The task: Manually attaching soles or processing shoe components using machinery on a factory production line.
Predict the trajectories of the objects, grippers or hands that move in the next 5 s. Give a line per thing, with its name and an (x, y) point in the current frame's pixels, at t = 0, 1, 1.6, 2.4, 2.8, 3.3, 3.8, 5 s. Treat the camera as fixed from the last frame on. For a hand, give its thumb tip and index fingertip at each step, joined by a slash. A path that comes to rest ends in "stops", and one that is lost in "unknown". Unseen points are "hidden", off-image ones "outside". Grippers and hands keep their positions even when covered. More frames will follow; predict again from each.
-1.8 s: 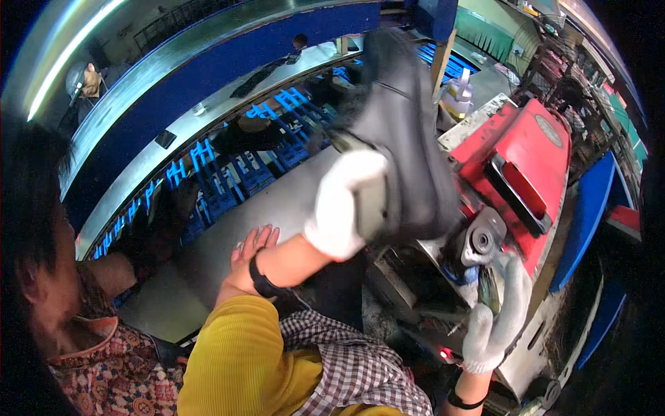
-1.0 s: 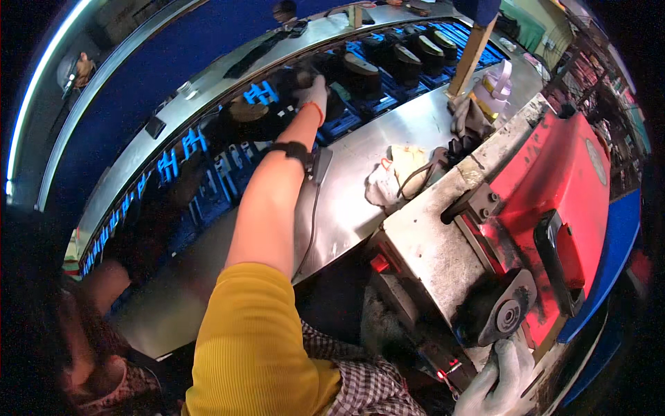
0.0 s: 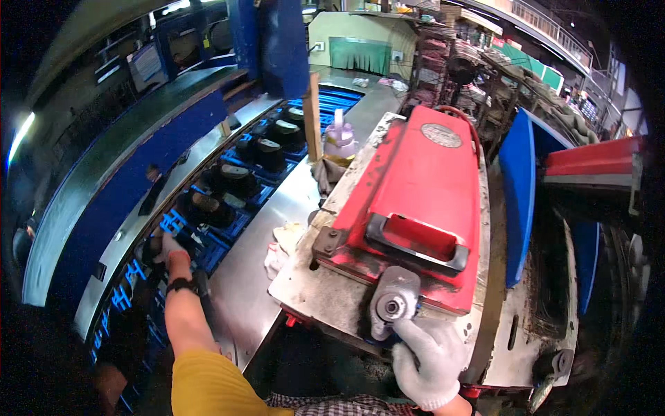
black leather shoe on a last: (158, 244) (595, 353) (546, 265) hidden hidden hidden hidden hidden
red press lid with black handle: (592, 172) (592, 172) (632, 220) (594, 252) (553, 253) (547, 254) stops
cam latch with tape-wrapped handle: (405, 322) hidden (415, 347) (415, 347) (415, 347) (415, 347) (415, 347) (408, 349)
cam latch with tape-wrapped handle: (547, 385) (547, 385) (547, 385) (547, 385) (547, 368) (553, 359) stops
left hand: (166, 225)/(158, 251) (512, 371)/(507, 272) unknown
right hand: (403, 349)/(399, 327) (530, 354)/(514, 291) (548, 268)/(564, 240) (537, 381)/(555, 361) (520, 378)/(529, 370) (563, 360)/(573, 350) (456, 346)/(459, 313) (407, 335)/(383, 316)

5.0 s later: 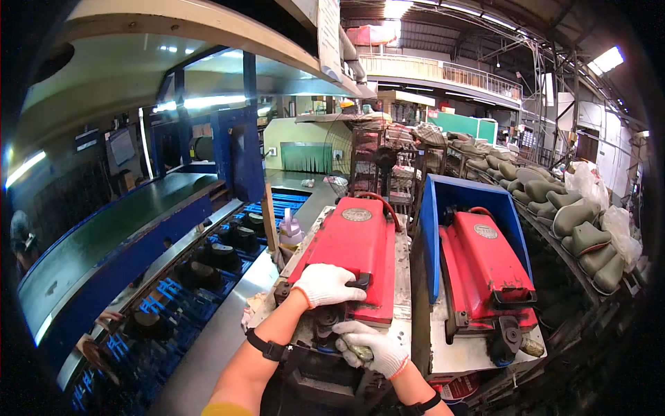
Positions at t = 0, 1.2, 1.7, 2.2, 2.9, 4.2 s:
cam latch with tape-wrapped handle: (348, 341) (360, 333) (354, 337) (357, 332) (318, 339) (299, 336)
left hand: (364, 295)/(346, 289) (166, 296)/(169, 298) (353, 295)/(351, 284) (369, 290)/(355, 281) (367, 289)/(354, 284) (248, 282)/(256, 289)
right hand: (349, 336)/(335, 329) (378, 329)/(365, 318) (362, 335)/(361, 331) (363, 323)/(357, 317) (296, 349)/(311, 329) (346, 255)/(334, 244)

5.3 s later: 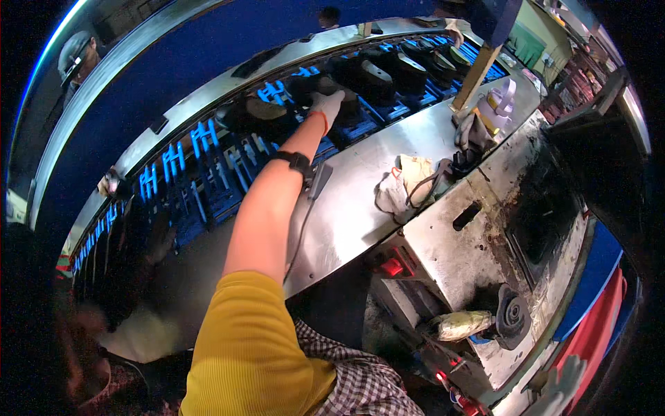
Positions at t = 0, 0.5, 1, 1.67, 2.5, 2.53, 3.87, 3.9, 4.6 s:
black leather shoe on a last: (330, 99) (346, 103) stops
black leather shoe on a last: (260, 116) (264, 115) (315, 150) (587, 312) hidden hidden hidden hidden hidden
red press lid with black handle: (597, 130) (597, 130) (597, 130) (597, 130) (629, 202) (626, 202) (561, 234) (560, 236) (570, 236)
cam latch with tape-wrapped handle: (476, 322) (476, 322) (476, 322) (476, 322) (476, 322) (476, 322) (487, 347) (491, 346) (505, 325)
left hand: (339, 89)/(317, 93) (273, 96)/(257, 128) (308, 154)/(306, 135) (549, 206)/(548, 221) unknown
right hand: (559, 387)/(575, 362) (514, 353)/(527, 342) (512, 361)/(525, 347) (593, 249)/(566, 230) (544, 294)/(541, 262) (528, 333)/(525, 297) (489, 361)/(471, 353) (495, 360)/(478, 352) outside

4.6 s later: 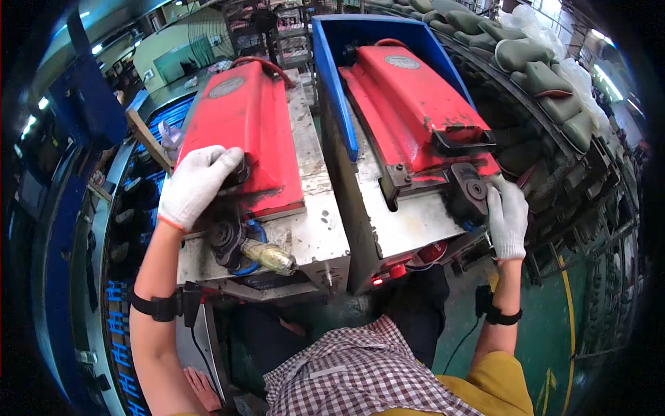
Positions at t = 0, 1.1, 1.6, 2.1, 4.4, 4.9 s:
black leather shoe on a last: hidden (436, 127) (298, 184) (123, 277) (117, 315) (117, 315)
red press lid with black handle: (416, 109) (442, 46) (353, 15) stops
cam latch with tape-wrapped handle: (490, 198) (472, 222) stops
left hand: (246, 160)/(234, 175) (450, 72)/(445, 50) (392, 173)/(356, 80) (211, 295)/(176, 252) (261, 172)/(237, 172) (260, 169)/(238, 171)
right hand: (492, 191)/(493, 181) (439, 148)/(441, 112) (548, 101)/(540, 107) (352, 156)/(331, 133) unknown

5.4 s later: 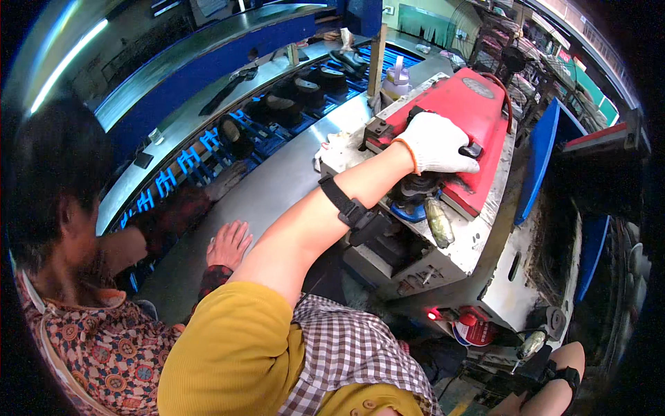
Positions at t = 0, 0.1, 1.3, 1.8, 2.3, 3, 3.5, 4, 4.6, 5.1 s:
cam latch with tape-wrapped handle: (432, 211) (432, 211) (432, 211) (432, 211) (432, 211) (432, 211) (432, 211) (432, 211) (448, 214) (454, 222)
left hand: (474, 169)/(448, 153) (473, 169)/(447, 153) (474, 170)/(450, 155) (473, 171)/(450, 156) (472, 169)/(448, 152) (475, 171)/(451, 153) (472, 170)/(449, 154) (447, 161)/(450, 132) (187, 154)/(189, 170) (187, 152)/(185, 179)

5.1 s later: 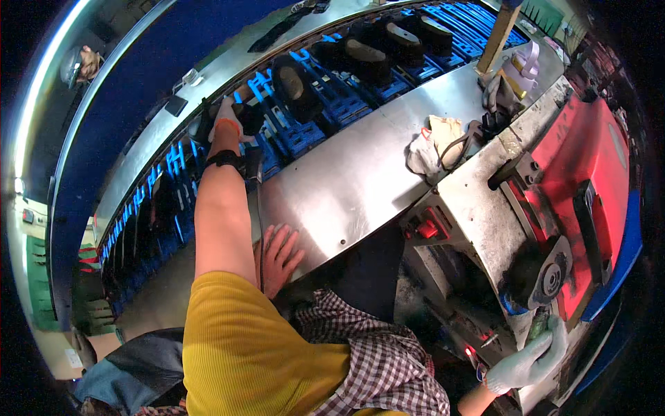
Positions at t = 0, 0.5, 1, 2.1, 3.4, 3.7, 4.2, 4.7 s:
black leather shoe on a last: (229, 120) (280, 114) (586, 340) (603, 355) hidden hidden hidden hidden
cam latch with tape-wrapped handle: (542, 312) (540, 305) (553, 336) (553, 336) (553, 336) (553, 336) (553, 336) (540, 329)
left hand: (231, 98)/(228, 129) (236, 107)/(258, 109) (552, 402)/(559, 254) unknown
right hand: (553, 336)/(559, 322) (532, 320)/(545, 313) outside/(561, 387) (597, 333)/(611, 328) outside outside (541, 343)/(563, 309) (539, 318)/(532, 296)

